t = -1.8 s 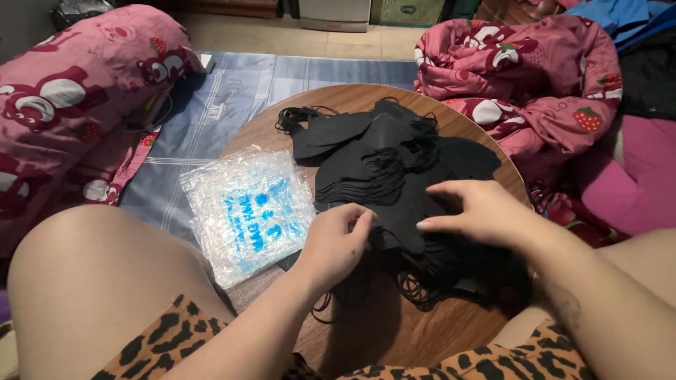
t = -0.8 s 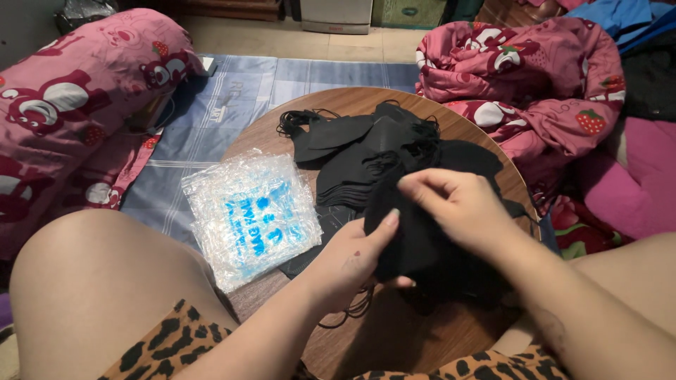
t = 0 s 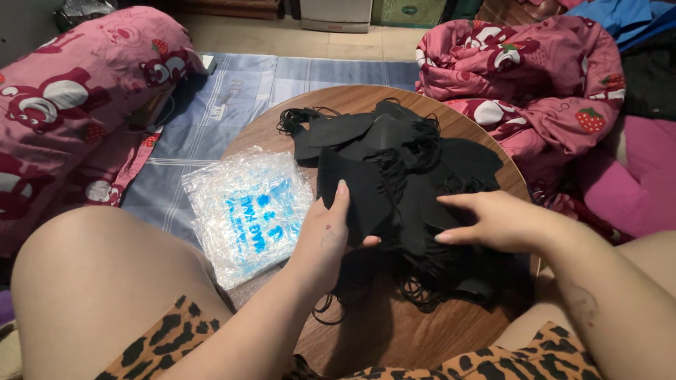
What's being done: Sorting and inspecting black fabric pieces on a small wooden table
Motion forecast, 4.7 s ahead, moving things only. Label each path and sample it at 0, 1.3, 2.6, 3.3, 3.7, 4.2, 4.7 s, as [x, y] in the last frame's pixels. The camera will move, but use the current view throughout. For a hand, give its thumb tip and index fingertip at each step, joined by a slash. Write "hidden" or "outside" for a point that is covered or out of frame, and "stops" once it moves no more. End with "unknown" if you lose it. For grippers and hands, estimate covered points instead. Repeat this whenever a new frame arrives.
stack of black face masks: [357, 198] [385, 215] [391, 219] [285, 164] [278, 163] [297, 171] [347, 190]
black face mask: [433, 216] [403, 215] hidden hidden hidden hidden hidden
small bunch of black face masks: hidden hidden [357, 172] [361, 172] [359, 185] [434, 191] [426, 187]
left hand: [343, 182]/[359, 189] [391, 190]/[399, 215] [392, 200]/[402, 230] [267, 156]/[285, 170] [262, 154]/[278, 168] [285, 156]/[299, 173] [336, 173]/[351, 197]
right hand: [441, 240]/[441, 199] [402, 180]/[398, 160] [399, 187]/[391, 168] [365, 204]/[373, 164] [372, 166]/[369, 160] [458, 179]/[464, 191] [446, 273]/[440, 234]

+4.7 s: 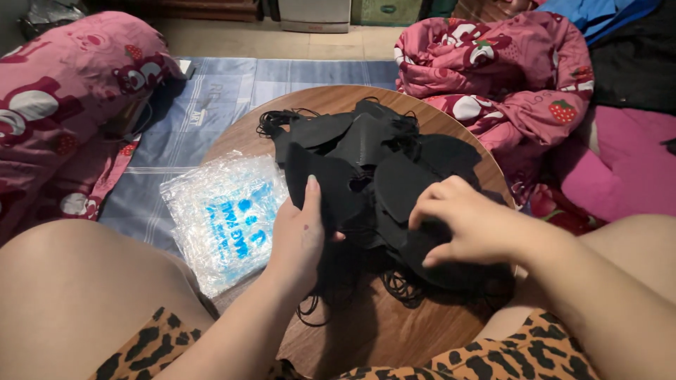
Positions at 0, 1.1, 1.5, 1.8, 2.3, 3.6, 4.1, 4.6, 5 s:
stack of black face masks: [325, 190] [317, 192] [341, 204] [338, 198] [365, 209] [371, 218] [342, 200] [321, 186] [328, 192]
black face mask: [449, 251] [425, 237] [366, 204] [358, 187] [381, 209] hidden hidden hidden hidden
left hand: [313, 174]/[330, 197] [302, 178]/[321, 187] [334, 174]/[360, 190] [336, 180]/[355, 186] [368, 183]/[372, 205] [378, 213]/[378, 233] [343, 175]/[349, 207] [301, 162]/[326, 195] [310, 172]/[331, 205]
right hand: [428, 267]/[420, 229] [399, 213]/[403, 199] [388, 188]/[374, 180] [358, 207]/[353, 185] [382, 173]/[379, 153] [369, 190]/[350, 172] [379, 195]/[374, 153] [391, 197]/[413, 163] [395, 198]/[414, 152]

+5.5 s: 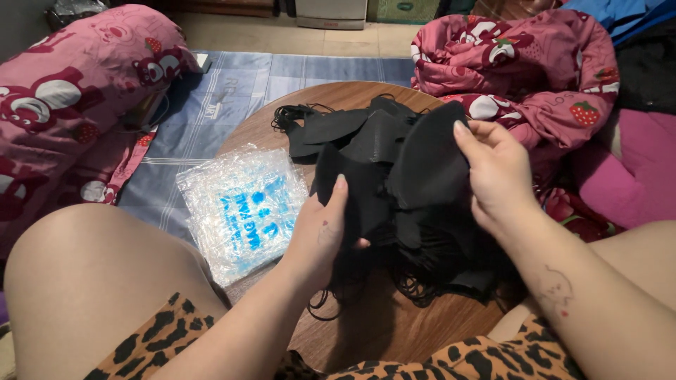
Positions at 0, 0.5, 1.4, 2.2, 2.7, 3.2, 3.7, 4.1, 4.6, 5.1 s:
stack of black face masks: [354, 195] [374, 210] [382, 207] [344, 185] [337, 185] [339, 187] [345, 192] [349, 192] [354, 191] [363, 203]
black face mask: [428, 164] [394, 205] hidden hidden hidden hidden hidden hidden hidden hidden
black face mask: hidden hidden hidden hidden [415, 188] [416, 188] [416, 181] [415, 177] [420, 155] [387, 190]
left hand: [345, 171]/[358, 198] [387, 182]/[392, 212] [393, 197]/[400, 231] [325, 162]/[348, 198] [317, 159]/[338, 191] [323, 164]/[342, 195] [333, 167]/[347, 199] [334, 168]/[348, 201] [347, 166]/[364, 194] [376, 171]/[384, 200]
right hand: [458, 124]/[463, 126] [389, 169]/[390, 160] [379, 175]/[380, 140] [398, 185]/[399, 166] [403, 192]/[429, 161] [403, 190]/[433, 158] [407, 192]/[430, 149] [419, 161]/[433, 151] [443, 127]/[450, 118] [396, 163]/[395, 146]

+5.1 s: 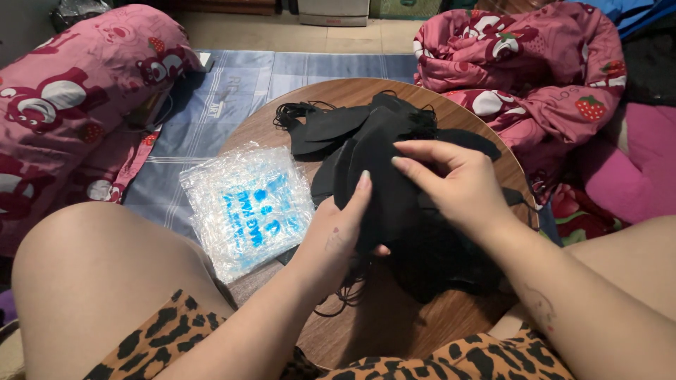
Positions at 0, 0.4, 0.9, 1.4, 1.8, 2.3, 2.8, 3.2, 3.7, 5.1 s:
stack of black face masks: [364, 201] [376, 206] [377, 204] [378, 207] [375, 197] [374, 195] [363, 191] [351, 191] [359, 194] [382, 211]
black face mask: hidden hidden hidden hidden hidden hidden hidden [418, 186] [419, 179] [395, 211]
left hand: [377, 168]/[386, 198] [385, 183]/[390, 208] [390, 200]/[391, 226] [383, 198]/[380, 220] [366, 212]/[368, 215] [366, 212]/[368, 216] [353, 168]/[360, 201] [339, 165]/[354, 201] [349, 171]/[358, 202] [398, 187]/[399, 215]
right hand: [398, 161]/[397, 144] [388, 169]/[380, 155] [380, 186]/[377, 156] [364, 192]/[355, 160] [358, 193]/[375, 141] [361, 191]/[370, 149] [394, 183]/[397, 157] [410, 188]/[436, 153] [415, 189]/[432, 150] [390, 174]/[384, 161]

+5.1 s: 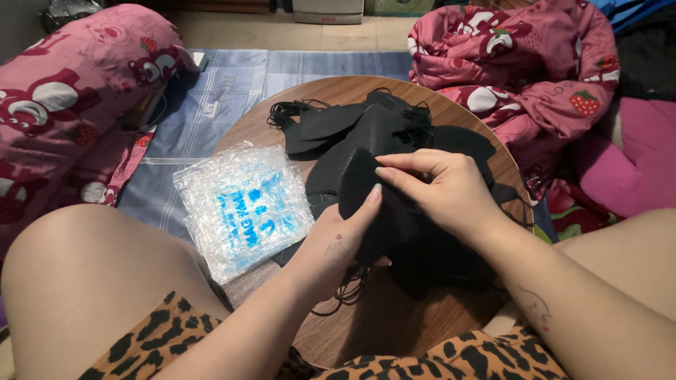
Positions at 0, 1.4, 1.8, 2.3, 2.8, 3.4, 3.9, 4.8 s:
stack of black face masks: [375, 209] [372, 199] [365, 192] [335, 186] stops
black face mask: hidden hidden hidden [411, 189] [411, 185] [411, 183] [410, 179] [425, 159]
left hand: [390, 184]/[393, 213] [378, 205]/[365, 190] [371, 190]/[370, 206] [320, 163]/[337, 189] stops
right hand: [383, 172]/[377, 159] [358, 180]/[361, 153] [360, 176]/[360, 151] [399, 173]/[407, 148] [401, 199]/[420, 154] [401, 199]/[428, 152] [400, 195]/[421, 150] [450, 121]/[463, 122]

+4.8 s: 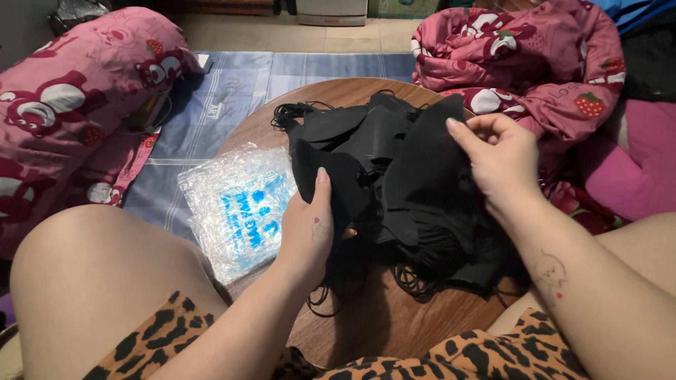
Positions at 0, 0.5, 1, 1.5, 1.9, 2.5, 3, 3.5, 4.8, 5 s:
stack of black face masks: [336, 188] [340, 185] [350, 191] [373, 203] [375, 204] [376, 208] [367, 193] [337, 177] [340, 186] [341, 187]
black face mask: [428, 160] [435, 148] [391, 179] [386, 201] hidden hidden hidden hidden hidden hidden
black face mask: hidden hidden hidden hidden hidden hidden hidden [414, 190] [411, 177] [412, 174]
left hand: [319, 166]/[337, 192] [327, 161]/[346, 187] [368, 162]/[376, 189] [386, 176]/[386, 198] [387, 187]/[391, 209] [393, 214]/[384, 229] [382, 196]/[379, 222] [333, 151]/[351, 186] [334, 163]/[345, 193] [334, 163]/[346, 193]
right hand: [453, 122]/[466, 124] [468, 97]/[475, 108] [396, 153]/[410, 127] [378, 168]/[375, 144] [378, 175]/[372, 152] [360, 191]/[347, 165] [382, 184]/[378, 138] [403, 156]/[407, 149] [405, 187]/[426, 153] [420, 152]/[429, 151]

